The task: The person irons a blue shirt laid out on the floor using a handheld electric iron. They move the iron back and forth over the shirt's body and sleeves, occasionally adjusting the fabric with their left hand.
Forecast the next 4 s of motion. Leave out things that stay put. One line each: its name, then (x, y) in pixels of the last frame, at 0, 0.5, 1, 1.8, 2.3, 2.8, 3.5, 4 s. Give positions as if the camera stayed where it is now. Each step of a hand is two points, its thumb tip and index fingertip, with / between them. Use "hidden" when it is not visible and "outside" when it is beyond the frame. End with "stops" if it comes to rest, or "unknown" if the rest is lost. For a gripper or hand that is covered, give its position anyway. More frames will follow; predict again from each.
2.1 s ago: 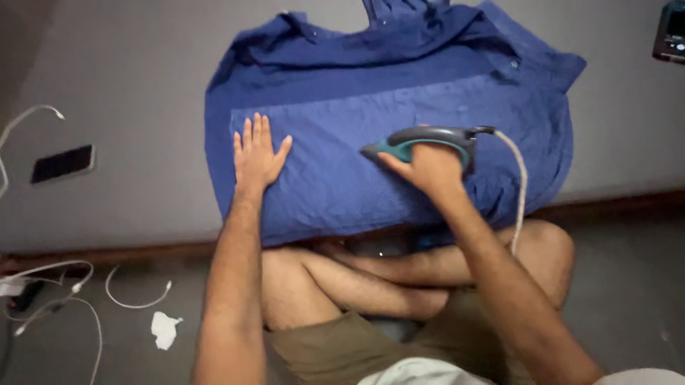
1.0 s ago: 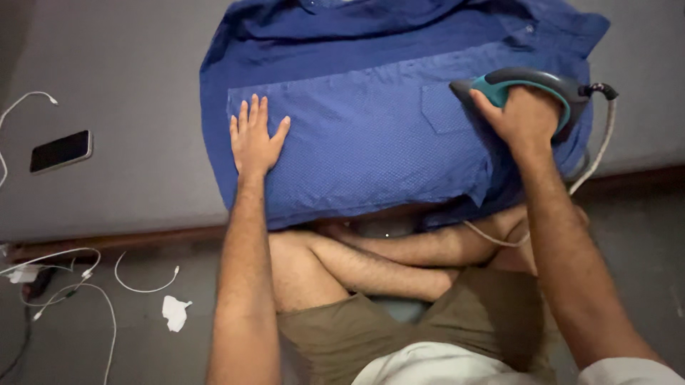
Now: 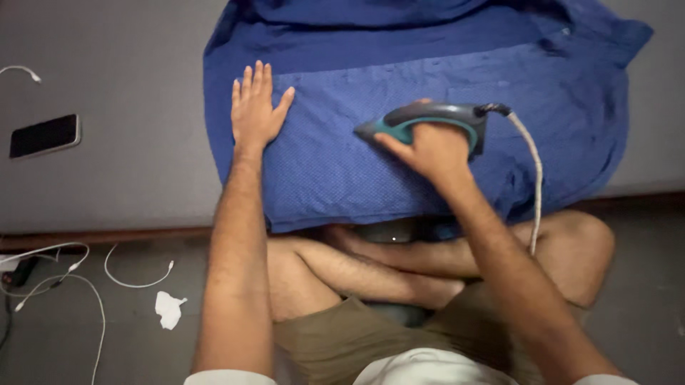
grey and teal electric iron: (426, 125) (388, 192) (369, 93) (342, 186) (308, 96) (326, 143) (338, 183) (341, 111)
left hand: (292, 91)/(264, 64) (290, 92)/(262, 65) (286, 95)/(264, 69) (258, 89)/(247, 65) (239, 82)/(229, 68) stops
right hand: (378, 138)/(404, 117) (344, 214)/(360, 176) (324, 108)/(344, 89) (302, 217)/(317, 176) (266, 116)/(282, 93) (288, 170)/(307, 141) (296, 203)/(316, 166) (296, 132)/(319, 106)

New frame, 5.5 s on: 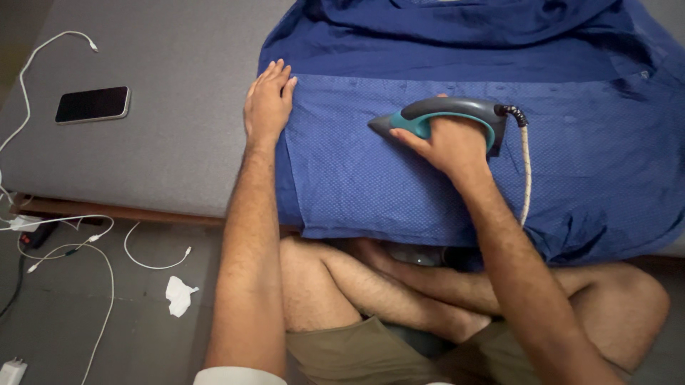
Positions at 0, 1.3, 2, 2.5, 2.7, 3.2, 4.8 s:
grey and teal electric iron: (443, 121) (492, 182) (587, 127) (675, 147) (662, 161) (669, 172) (506, 190)
blue button-up shirt: (471, 98) (471, 98) (471, 98) (471, 98) (471, 98) (471, 98) (477, 116)
right hand: (394, 135)/(422, 113) (441, 185)/(475, 161) (537, 106)/(576, 109) (617, 120)/(664, 126) (602, 144)/(646, 143) (605, 157)/(646, 159) unknown

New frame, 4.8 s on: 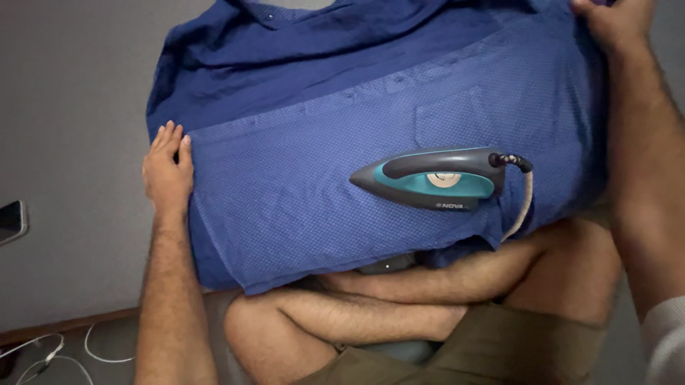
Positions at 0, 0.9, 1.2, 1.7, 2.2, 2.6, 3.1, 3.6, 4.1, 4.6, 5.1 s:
grey and teal electric iron: (430, 180) (420, 161) (464, 114) (578, 90) (468, 117) (438, 157) (428, 216) (401, 125) (363, 189) (338, 180) (317, 129)
blue button-up shirt: (380, 120) (356, 117) stops
left hand: (186, 139)/(179, 126) (226, 130)/(207, 114) (232, 132)/(205, 114) (236, 131)/(208, 112) (232, 130)/(203, 112) (230, 131)/(200, 112) stops

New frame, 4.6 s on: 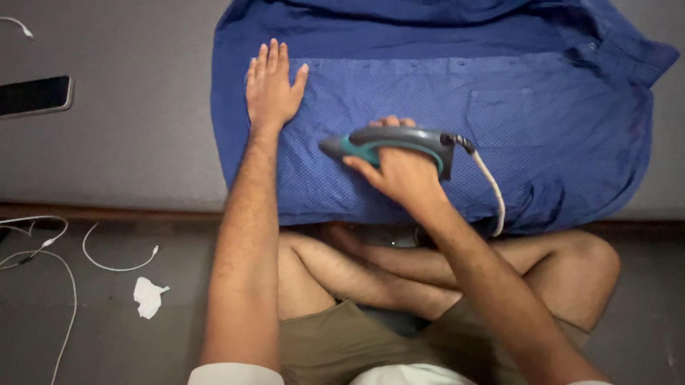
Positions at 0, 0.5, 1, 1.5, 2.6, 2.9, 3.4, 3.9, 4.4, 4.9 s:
grey and teal electric iron: (392, 149) (382, 95) (389, 132) (399, 196) (397, 111) (393, 133) (393, 141) (394, 101) (376, 80) (334, 91)
left hand: (304, 69)/(281, 44) (304, 69)/(280, 44) (304, 69)/(281, 43) (304, 69)/(280, 44) (303, 69)/(280, 43) (303, 69)/(279, 43) (302, 69)/(279, 43) (271, 64)/(256, 44) (244, 61)/(233, 48) (242, 61)/(231, 48)
right hand: (348, 162)/(368, 131) (338, 108)/(355, 87) (346, 164)/(364, 127) (355, 219)/(371, 180) (349, 122)/(377, 101) (347, 163)/(366, 129) (347, 170)/(365, 134) (345, 104)/(374, 91) (328, 83)/(355, 70) (289, 108)/(310, 84)

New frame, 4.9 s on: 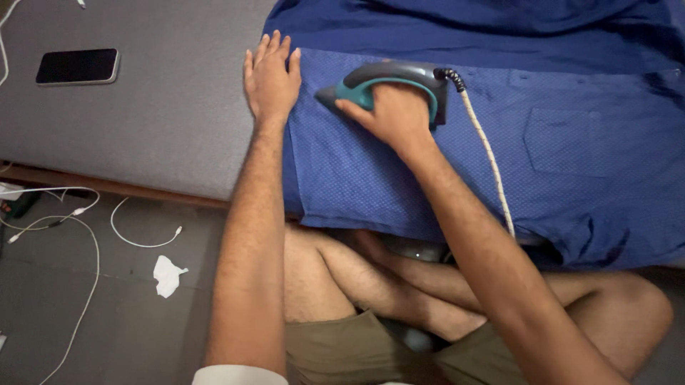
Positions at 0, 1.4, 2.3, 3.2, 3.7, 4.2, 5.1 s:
grey and teal electric iron: (387, 91) (455, 212) (638, 183) (570, 135) (467, 181) (460, 150) (478, 137)
right hand: (339, 105)/(363, 82) (402, 228)/(424, 188) (578, 169)/(623, 174) (508, 121)/(549, 113) (410, 186)/(446, 155) (404, 157)/(439, 134) (420, 160)/(448, 126)

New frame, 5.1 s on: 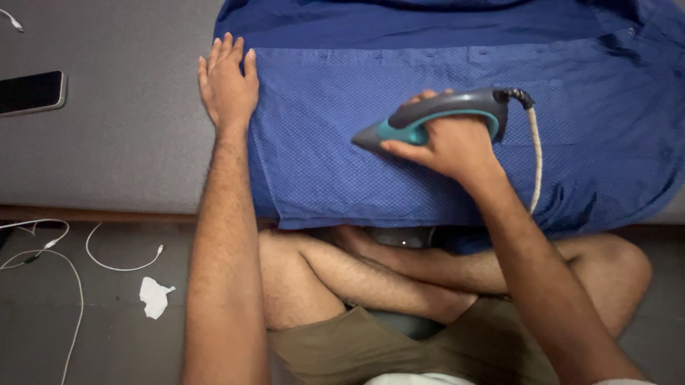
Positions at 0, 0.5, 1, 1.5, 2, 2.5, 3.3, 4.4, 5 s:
grey and teal electric iron: (437, 121) (436, 188) (401, 151) (385, 89) (380, 128) (364, 177) (410, 99) (577, 127) (556, 143)
right hand: (384, 150)/(408, 113) (386, 214)/(403, 174) (349, 173)/(374, 135) (333, 98)/(363, 84) (334, 168)/(349, 126) (320, 213)/(330, 170) (359, 91)/(388, 91) (520, 131)/(556, 116) (493, 151)/(524, 131)

